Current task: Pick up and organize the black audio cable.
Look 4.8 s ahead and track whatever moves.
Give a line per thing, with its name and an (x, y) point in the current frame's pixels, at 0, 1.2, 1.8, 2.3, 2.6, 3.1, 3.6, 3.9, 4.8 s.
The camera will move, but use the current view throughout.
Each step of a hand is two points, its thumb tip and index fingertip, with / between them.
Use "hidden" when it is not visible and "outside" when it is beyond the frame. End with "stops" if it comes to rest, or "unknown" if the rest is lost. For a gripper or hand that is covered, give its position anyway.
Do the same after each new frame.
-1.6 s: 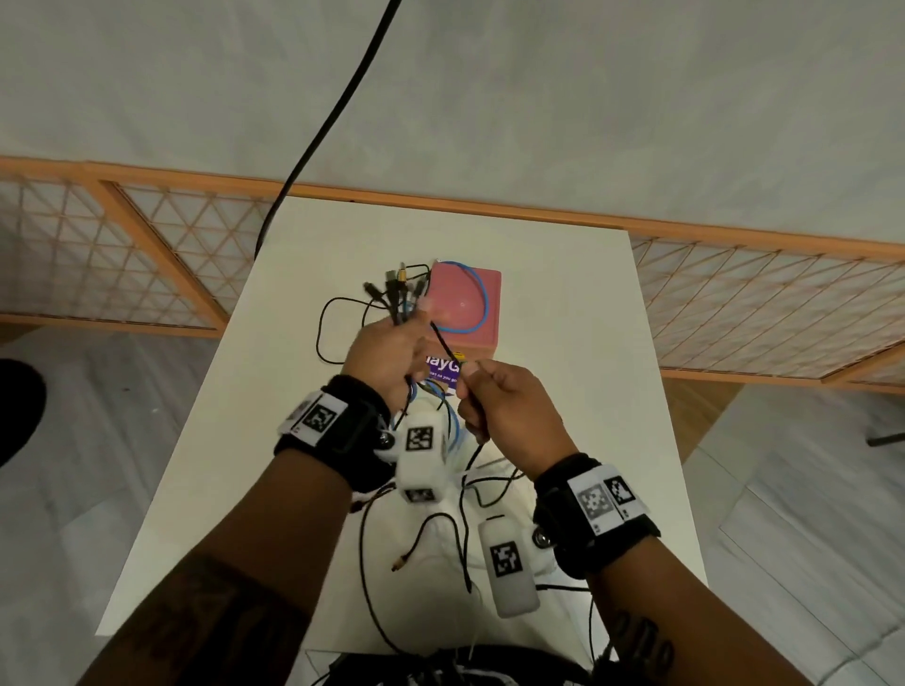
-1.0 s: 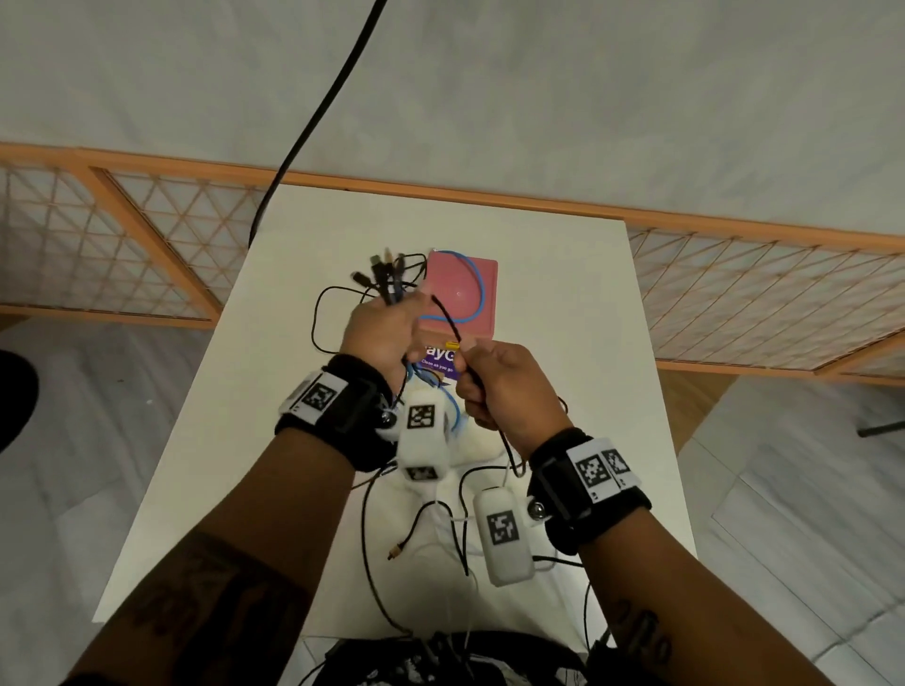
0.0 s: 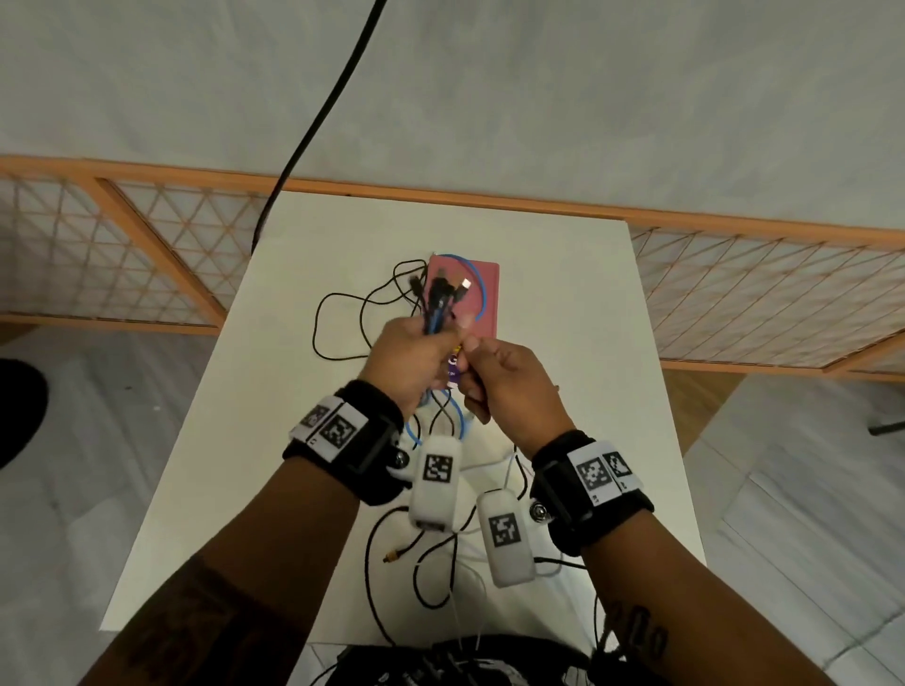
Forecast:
bundle of black, blue and white cables: (437, 307) (410, 299) (410, 289) (426, 308) (398, 287) (427, 303) (387, 286) (377, 285) (401, 309)
black audio cable: (467, 362) (458, 332) (456, 331) (473, 338) (457, 326) (461, 350) (452, 331) (447, 335) (464, 322)
left hand: (473, 318)/(465, 348) (448, 299)/(444, 327) (434, 287)/(437, 308) (455, 309)/(451, 335) (432, 281)/(426, 313) (460, 308)/(457, 325) (426, 280)/(420, 307) (416, 276)/(415, 303) (432, 306)/(439, 338)
right hand: (473, 340)/(463, 374) (472, 345)/(468, 372) (475, 355)/(468, 385) (482, 352)/(475, 382) (474, 355)/(471, 391) (474, 359)/(469, 392) (477, 359)/(474, 393) (475, 362)/(472, 397) (495, 337)/(474, 345)

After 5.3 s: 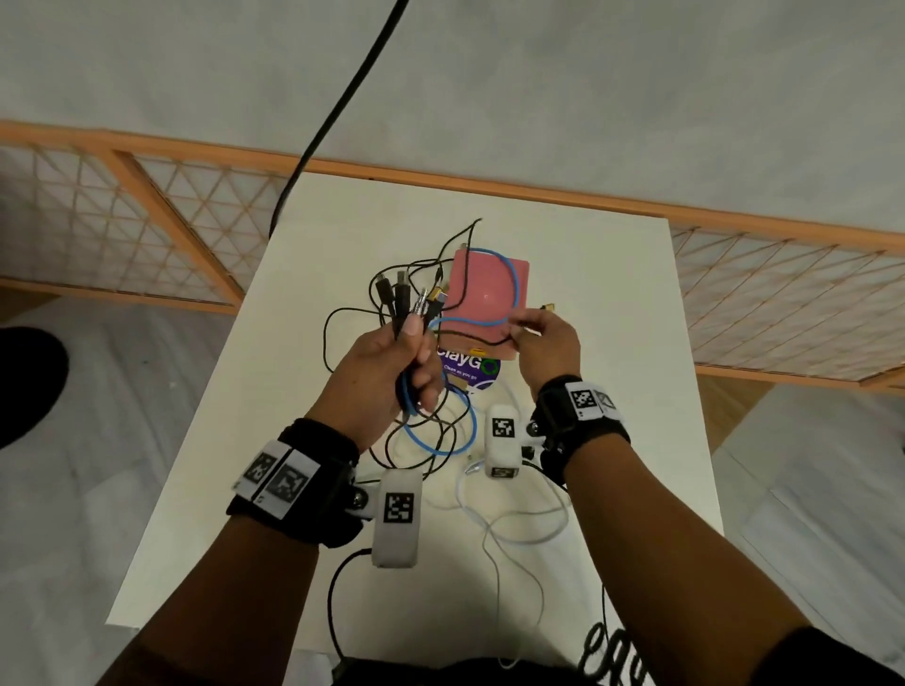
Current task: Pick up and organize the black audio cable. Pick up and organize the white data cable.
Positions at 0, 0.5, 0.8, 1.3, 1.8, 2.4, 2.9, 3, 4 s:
bundle of black, blue and white cables: (406, 308) (417, 315) (424, 325) (428, 315) (436, 319) (432, 327) (466, 331) (467, 332) (457, 349)
black audio cable: (484, 341) (470, 235) (492, 300) (500, 305) (522, 327) stops
bluish-white data cable: (509, 535) (509, 535) (509, 535) (509, 535) (484, 461) (500, 468) (520, 378) (522, 382) (561, 402)
left hand: (414, 316)/(419, 360) (422, 323)/(429, 362) (427, 332)/(432, 372) (438, 322)/(436, 359) (440, 322)/(448, 358) (455, 333)/(454, 359) (497, 349)/(506, 381) (495, 352)/(499, 387) (505, 359)/(492, 384)
right hand: (512, 330)/(508, 319) (467, 264)/(451, 260) (478, 261)/(482, 246) (510, 337)/(505, 346) (514, 459)/(495, 459) (515, 372)/(515, 370) (498, 372)/(510, 376) (494, 373)/(510, 375) (544, 361)/(522, 389)

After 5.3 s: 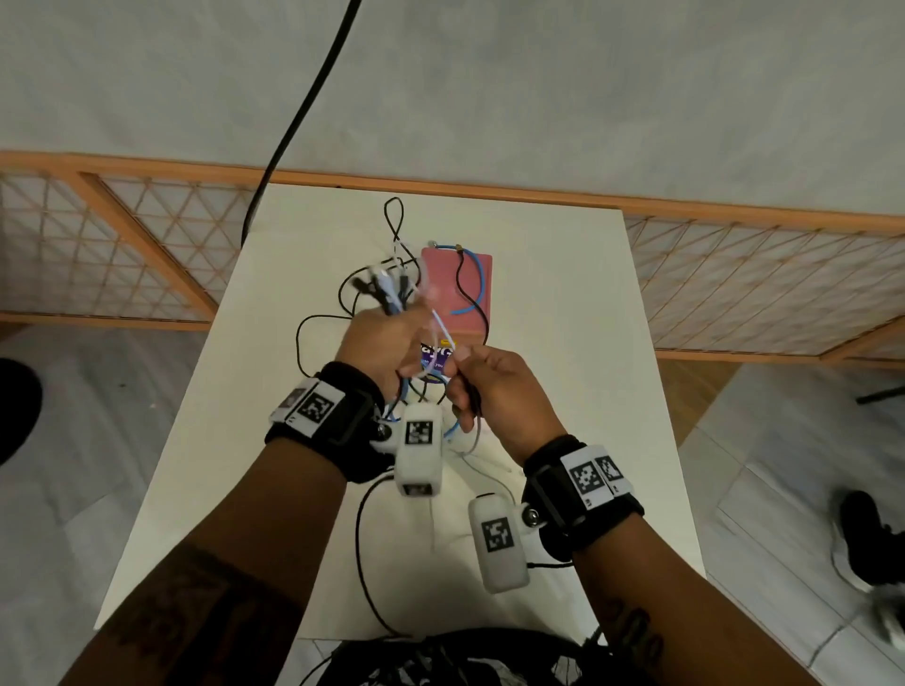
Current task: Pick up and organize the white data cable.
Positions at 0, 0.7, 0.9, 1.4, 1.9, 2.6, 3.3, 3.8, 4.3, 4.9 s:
bundle of black, blue and white cables: (389, 294) (422, 309) (417, 300) (392, 286) (404, 300) (343, 274) (390, 307) (413, 318) (409, 329) (414, 341)
bluish-white data cable: (444, 330) (458, 317) (454, 328) (443, 321) (447, 333) (502, 330) (437, 306) (440, 297) (423, 299) (423, 307)
thin white data cable: (436, 523) (436, 523) (436, 523) (436, 523) (436, 523) (436, 523) (436, 523) (436, 523) (489, 485) (482, 450)
left hand: (433, 300)/(426, 325) (462, 317)/(458, 342) (455, 308)/(446, 335) (435, 292)/(426, 312) (442, 314)/(438, 324) (365, 258)/(371, 312) (412, 299)/(403, 349) (443, 324)/(432, 354) (442, 333)/(410, 359) (446, 344)/(416, 370)
right hand: (461, 355)/(449, 380) (464, 346)/(451, 371) (462, 346)/(449, 371) (462, 349)/(449, 374) (465, 350)/(452, 376) (524, 305)/(512, 307) (444, 291)/(438, 284) (467, 324)/(458, 336) (536, 537)/(544, 504) (528, 450)/(532, 440)

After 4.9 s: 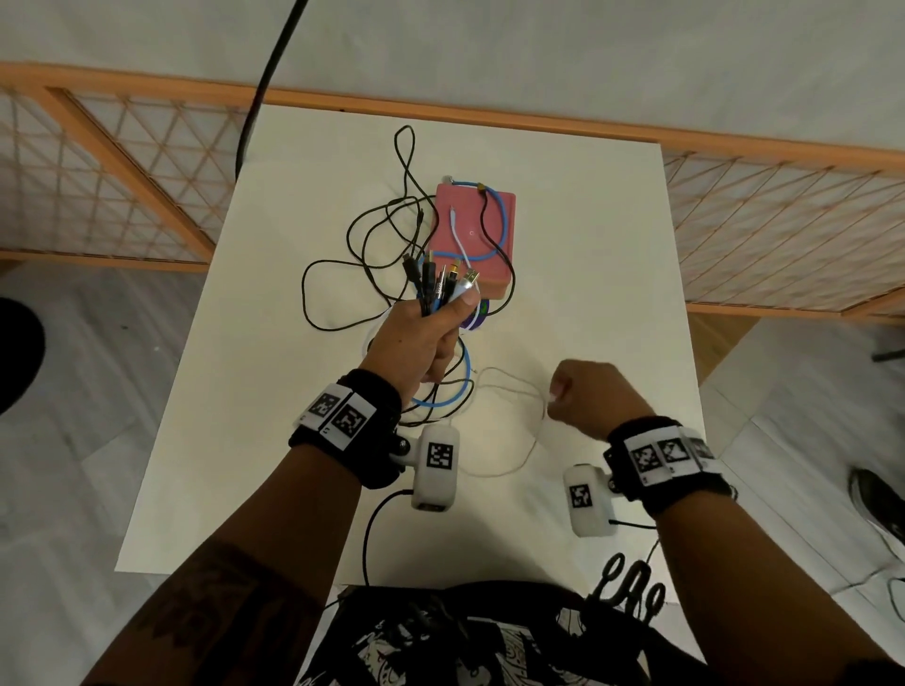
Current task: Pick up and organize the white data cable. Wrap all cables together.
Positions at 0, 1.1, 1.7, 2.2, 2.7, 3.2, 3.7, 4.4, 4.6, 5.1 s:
bundle of black, blue and white cables: (437, 290) (453, 250) (372, 154) (480, 235) (498, 239) (485, 196) (456, 206) (502, 274) (497, 263) (470, 209)
black audio cable: (509, 263) (509, 263) (509, 263) hidden hidden hidden (564, 270) hidden hidden hidden
bluish-white data cable: (462, 252) (486, 238) (473, 262) hidden hidden hidden hidden hidden hidden hidden
thin white data cable: (530, 424) (516, 390) (563, 513) hidden hidden hidden hidden hidden hidden hidden
left hand: (472, 295)/(439, 323) (495, 254)/(494, 291) (375, 133)/(409, 197) (504, 271)/(508, 299) (501, 295)/(517, 320) (524, 185)/(526, 223) outside/(499, 66) (566, 268)/(530, 316) (540, 256)/(515, 301) (461, 166)/(483, 232)
right hand: (551, 408)/(556, 398) (484, 312)/(506, 295) (520, 358)/(521, 386) (443, 261)/(458, 174) (468, 240)/(467, 220) (506, 224)/(499, 184) (470, 327)/(477, 350) (539, 222)/(530, 259) (541, 220)/(553, 200) (523, 260)/(502, 303)

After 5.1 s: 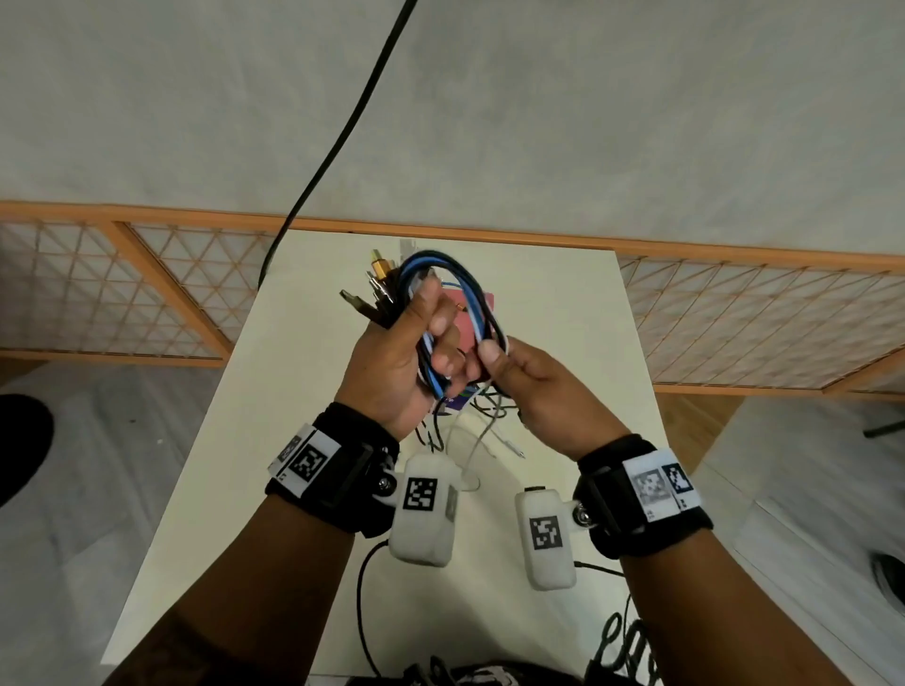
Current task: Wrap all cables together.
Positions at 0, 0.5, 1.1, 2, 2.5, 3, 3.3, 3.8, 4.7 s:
bundle of black, blue and white cables: (438, 311) (457, 308) (422, 256) (460, 322) (421, 311) (458, 312) (449, 305) (412, 255) (443, 355)
left hand: (431, 283)/(445, 327) (496, 313)/(504, 331) (458, 232)/(461, 286) (508, 358)/(482, 352) (443, 298)/(444, 325) (486, 306)/(517, 305) (497, 301)/(506, 302) (455, 226)/(458, 260) (481, 387)/(479, 377)
right hand: (480, 346)/(467, 379) (466, 346)/(465, 367) (443, 385)/(448, 397) (487, 312)/(492, 365) (514, 337)/(509, 361) (497, 310)/(488, 284) (468, 327)/(473, 277) (456, 367)/(452, 358) (465, 339)/(486, 371)

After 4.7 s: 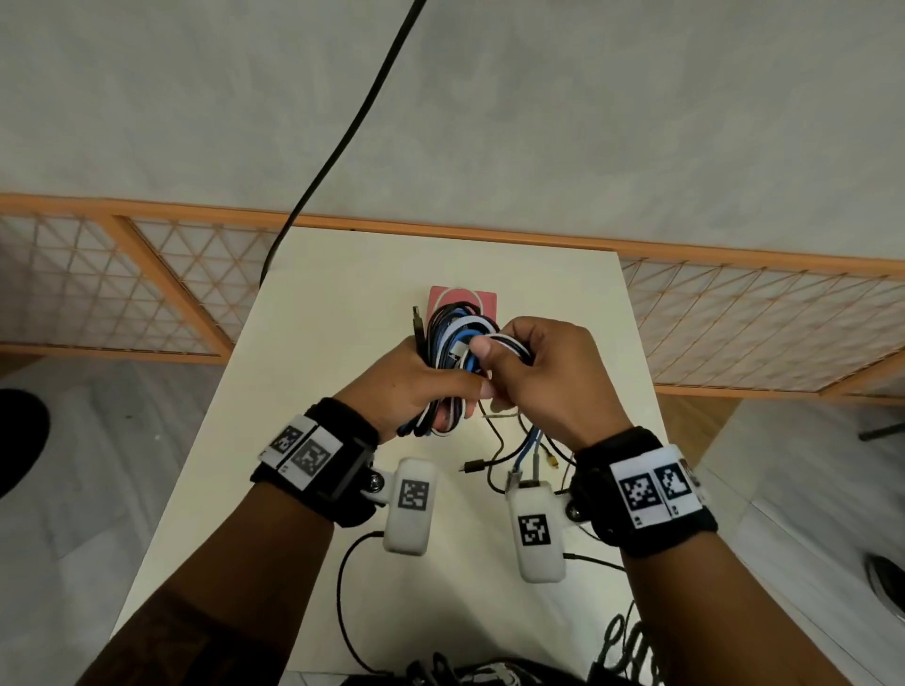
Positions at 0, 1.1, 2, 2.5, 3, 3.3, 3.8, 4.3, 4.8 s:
bundle of black, blue and white cables: (452, 354) (435, 305) (402, 297) (446, 365) (418, 339) (437, 357) (457, 359) (415, 307) (447, 344)
left hand: (490, 386)/(487, 376) (480, 302)/(496, 304) (448, 291)/(437, 300) (473, 342)/(486, 363) (459, 333)/(464, 338) (481, 359)/(485, 364) (505, 371)/(509, 352) (454, 300)/(460, 320) (492, 337)/(489, 341)
right hand: (475, 338)/(495, 370) (477, 357)/(483, 347) (482, 375)/(475, 369) (482, 320)/(491, 344) (504, 337)/(492, 336) (511, 330)/(494, 317) (497, 318)/(462, 329) (441, 398)/(442, 382) (502, 315)/(502, 360)

